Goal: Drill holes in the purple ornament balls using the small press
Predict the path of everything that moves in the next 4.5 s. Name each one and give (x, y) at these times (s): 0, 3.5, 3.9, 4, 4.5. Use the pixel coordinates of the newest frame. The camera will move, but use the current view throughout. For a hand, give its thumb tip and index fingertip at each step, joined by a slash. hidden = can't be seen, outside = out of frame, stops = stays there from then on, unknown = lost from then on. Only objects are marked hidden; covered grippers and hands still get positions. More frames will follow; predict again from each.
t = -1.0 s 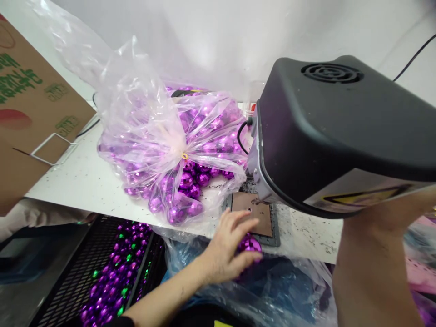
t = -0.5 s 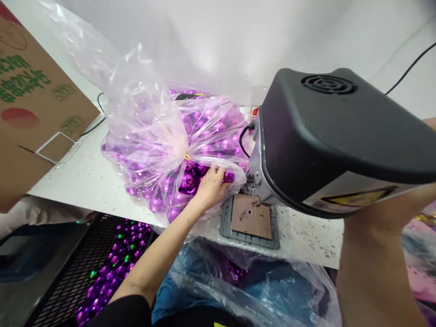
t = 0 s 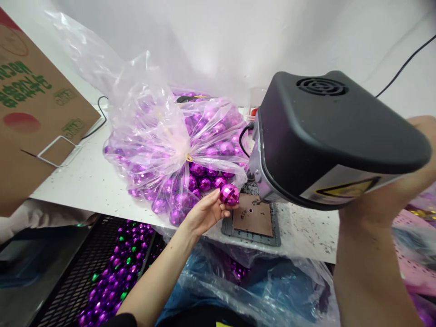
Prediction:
purple ornament ball: (230, 194) (253, 242) (237, 275) hidden hidden
purple ornament ball: hidden (221, 182) (221, 182) (218, 177) (238, 197)
left hand: (222, 191)/(229, 190) (257, 252)/(255, 213) (218, 187)/(227, 176) (222, 181)/(221, 168) (239, 197)/(239, 190)

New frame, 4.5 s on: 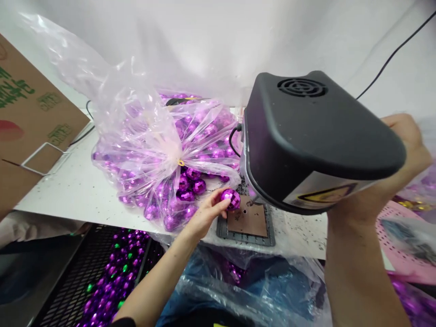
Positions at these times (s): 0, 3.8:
left hand: (231, 199)/(232, 192) (221, 191)/(223, 180)
right hand: (363, 119)/(345, 139) (372, 120)/(340, 136)

